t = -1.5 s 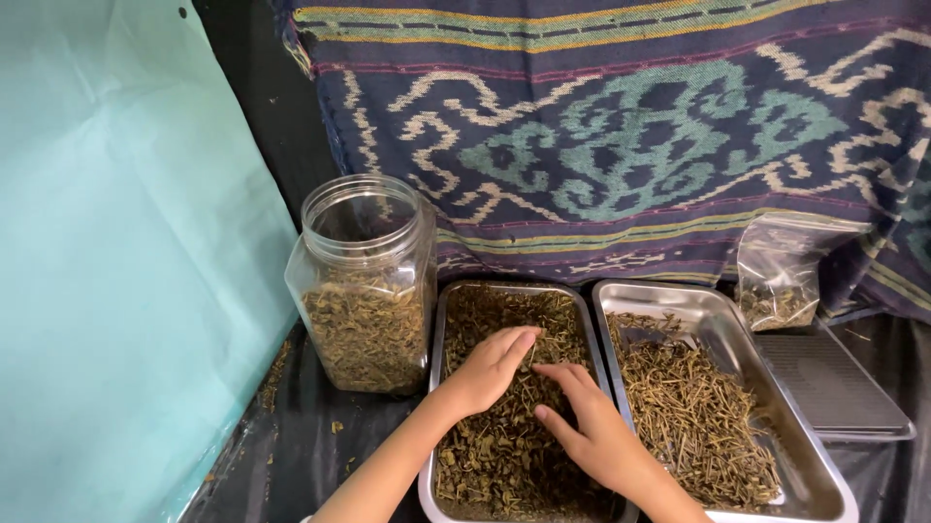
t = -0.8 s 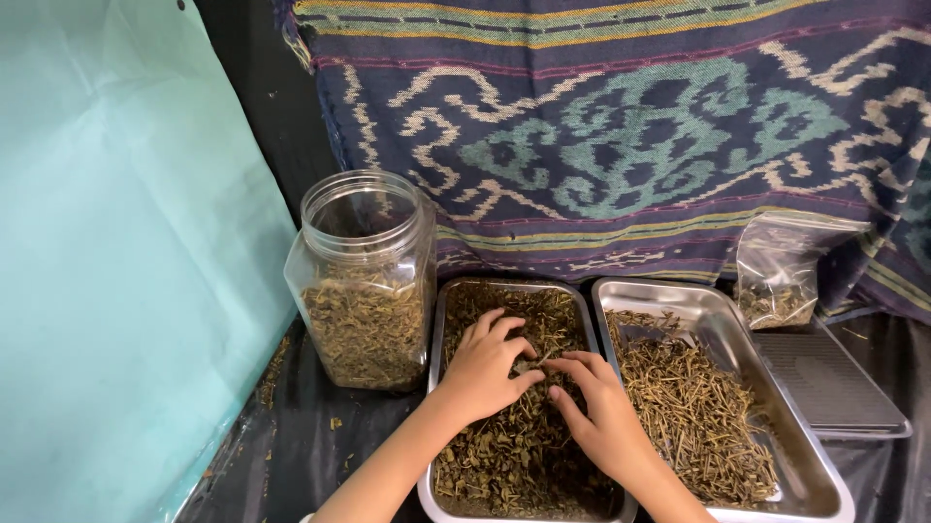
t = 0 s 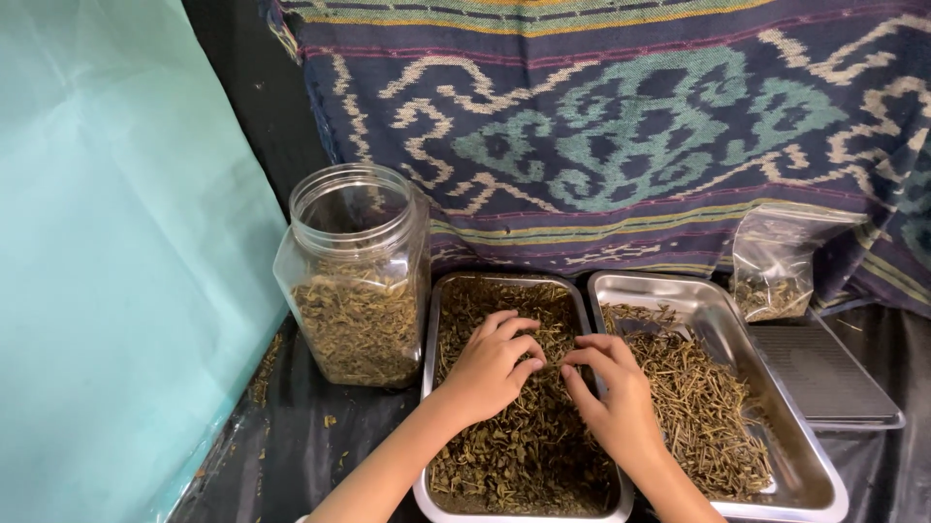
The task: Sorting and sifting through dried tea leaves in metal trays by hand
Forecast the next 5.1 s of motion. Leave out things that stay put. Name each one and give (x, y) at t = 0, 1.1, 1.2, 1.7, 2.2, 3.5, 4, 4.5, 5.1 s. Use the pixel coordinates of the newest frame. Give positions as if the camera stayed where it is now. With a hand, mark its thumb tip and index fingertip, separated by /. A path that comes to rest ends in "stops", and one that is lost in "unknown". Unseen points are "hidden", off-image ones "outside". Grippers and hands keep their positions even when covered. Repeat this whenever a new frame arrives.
left hand: (539, 363)/(539, 367) (515, 360)/(532, 350) (518, 361)/(532, 355) (516, 361)/(526, 363) (507, 378)/(511, 363) (526, 374)/(533, 362) (528, 382)/(526, 377) (541, 374)/(536, 369) (540, 376)/(537, 366)
right hand: (568, 370)/(562, 363) (569, 379)/(568, 353) (559, 384)/(553, 363) (563, 381)/(563, 366) (563, 379)/(557, 366) (575, 371)/(570, 360) (631, 359)/(646, 339) (551, 390)/(553, 373) (556, 381)/(557, 370)

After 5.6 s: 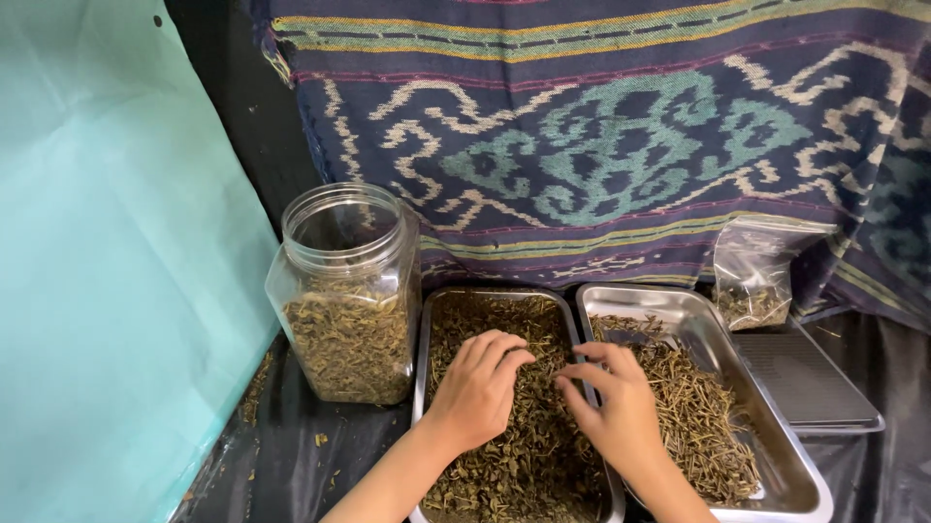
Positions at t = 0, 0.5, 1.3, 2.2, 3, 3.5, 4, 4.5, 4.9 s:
thin dried tea stem: hidden hidden hidden hidden hidden (543, 388) (542, 386) (606, 352) hidden
left hand: (510, 376)/(529, 359) (500, 409)/(510, 394) (526, 388)/(524, 378) (533, 388)/(529, 377) (544, 399)/(528, 388) (538, 392)/(531, 380) (531, 382)/(531, 378) (512, 362)/(510, 360) (525, 371)/(524, 363)
right hand: (562, 383)/(562, 374) (625, 375)/(644, 402) (542, 404)/(543, 383) (550, 391)/(549, 387) (547, 394)/(547, 399) (552, 394)/(550, 388) (552, 396)/(554, 395) (612, 368)/(622, 359) (584, 380)/(592, 351)

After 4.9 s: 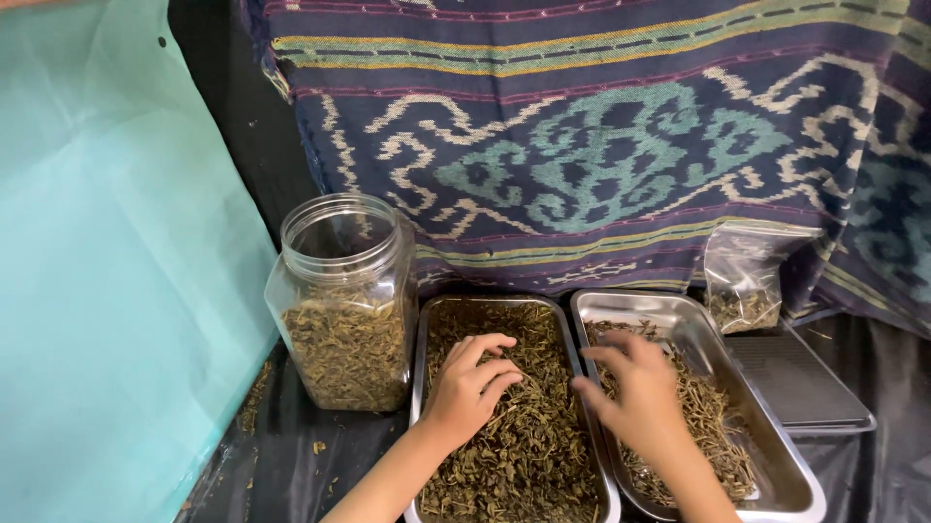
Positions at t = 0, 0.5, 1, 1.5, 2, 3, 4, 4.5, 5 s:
left hand: (519, 375)/(518, 367) (527, 386)/(529, 382) (524, 390)/(520, 387) (524, 408)/(524, 402) (491, 371)/(498, 367) (525, 385)/(521, 380) (524, 402)/(521, 384) (525, 396)/(524, 384) (528, 390)/(522, 381)
right hand: (578, 384)/(585, 355) (539, 404)/(538, 398) (544, 401)/(545, 404) (538, 418)/(554, 428) (545, 418)/(560, 431) (543, 401)/(541, 370) (538, 412)/(534, 389) (541, 407)/(543, 392) (540, 407)/(540, 393)

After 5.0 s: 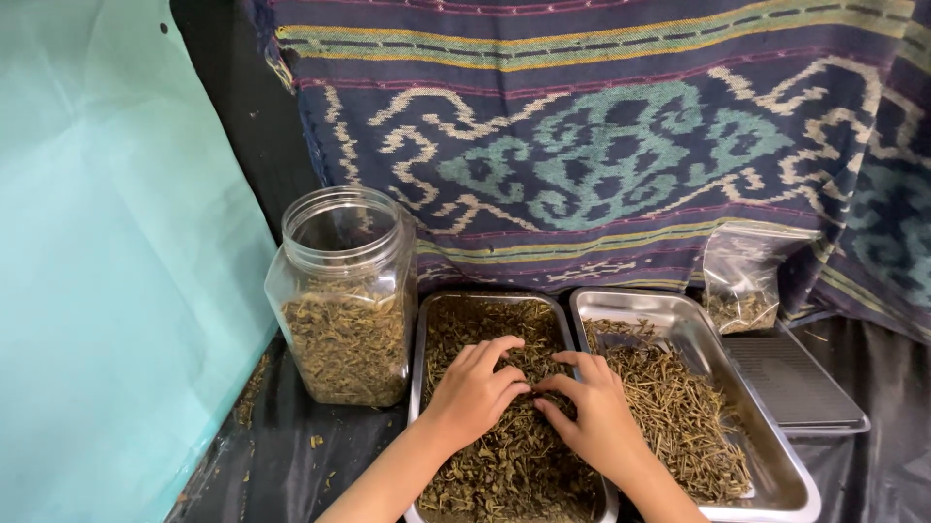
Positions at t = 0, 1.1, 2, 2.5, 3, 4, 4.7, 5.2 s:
left hand: (527, 387)/(521, 378) (523, 414)/(497, 384) (523, 385)/(527, 384) (534, 401)/(543, 399) (497, 365)/(487, 378) (476, 380)/(479, 361) (527, 389)/(525, 380) (535, 400)/(530, 388)
right hand: (539, 404)/(539, 390) (544, 402)/(538, 383) (533, 408)/(529, 374) (532, 408)/(524, 412) (552, 388)/(561, 388) (573, 388)/(590, 372) (547, 400)/(545, 367) (541, 406)/(541, 399)

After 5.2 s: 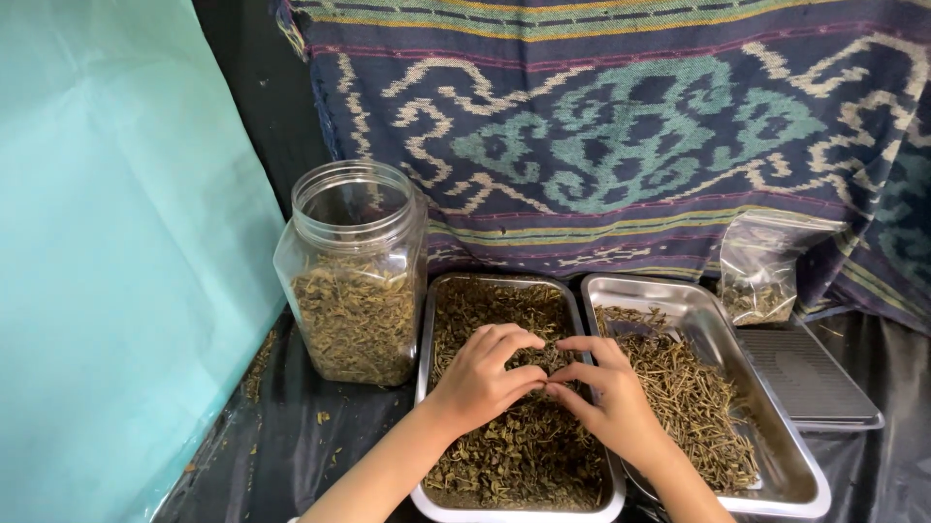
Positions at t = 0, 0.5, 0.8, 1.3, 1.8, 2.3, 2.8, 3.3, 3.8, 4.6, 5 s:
dried tea leaf piece: hidden hidden hidden hidden hidden hidden (551, 369) (552, 366) (376, 211) hidden hidden
left hand: (544, 384)/(540, 373) (535, 363)/(534, 349) (525, 354)/(530, 344) (480, 336)/(489, 320) (518, 357)/(514, 355) (519, 348)/(523, 338) (542, 373)/(549, 358) (548, 367)/(542, 352) (369, 213)/(363, 204) (337, 204)/(332, 192) (522, 339)/(514, 324)
right hand: (550, 391)/(550, 384) (558, 381)/(557, 375) (567, 375)/(566, 374) (619, 344)/(632, 346) (592, 370)/(609, 357) (592, 379)/(595, 366) (560, 376)/(558, 369) (562, 371)/(554, 361) (557, 379)/(551, 371) (556, 384)/(551, 376) (550, 394)/(552, 378)

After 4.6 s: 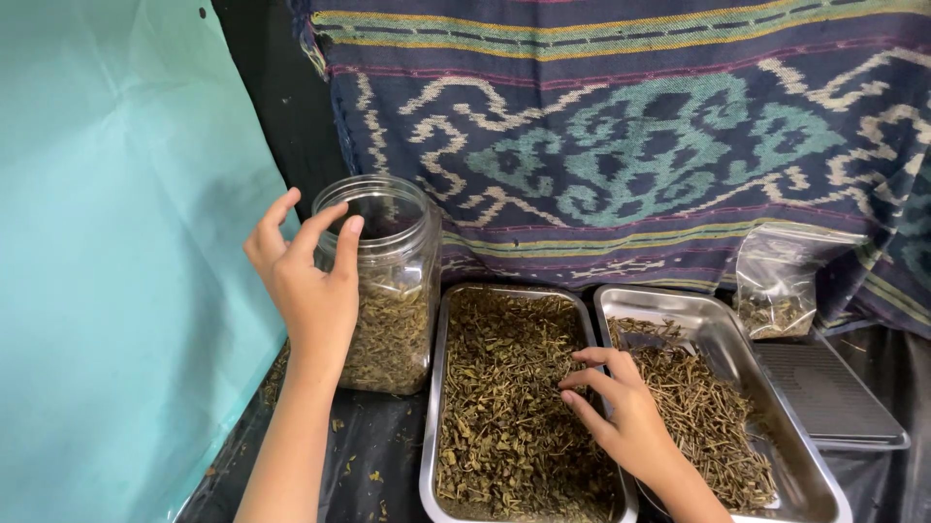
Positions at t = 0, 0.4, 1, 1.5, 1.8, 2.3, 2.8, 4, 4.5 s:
left hand: (354, 220)/(349, 208) (534, 353)/(526, 337) (523, 371)/(517, 358) (555, 390)/(544, 386) (545, 398)/(533, 388) (525, 398)/(521, 372) (526, 405)/(512, 402) (521, 387)/(517, 384) (530, 408)/(538, 385)
right hand: (568, 397)/(563, 389) (562, 407)/(564, 390) (563, 400)/(563, 385) (573, 384)/(571, 367) (588, 377)/(590, 370) (558, 406)/(561, 386) (569, 398)/(566, 393) (598, 390)/(602, 360) (571, 405)/(570, 396)

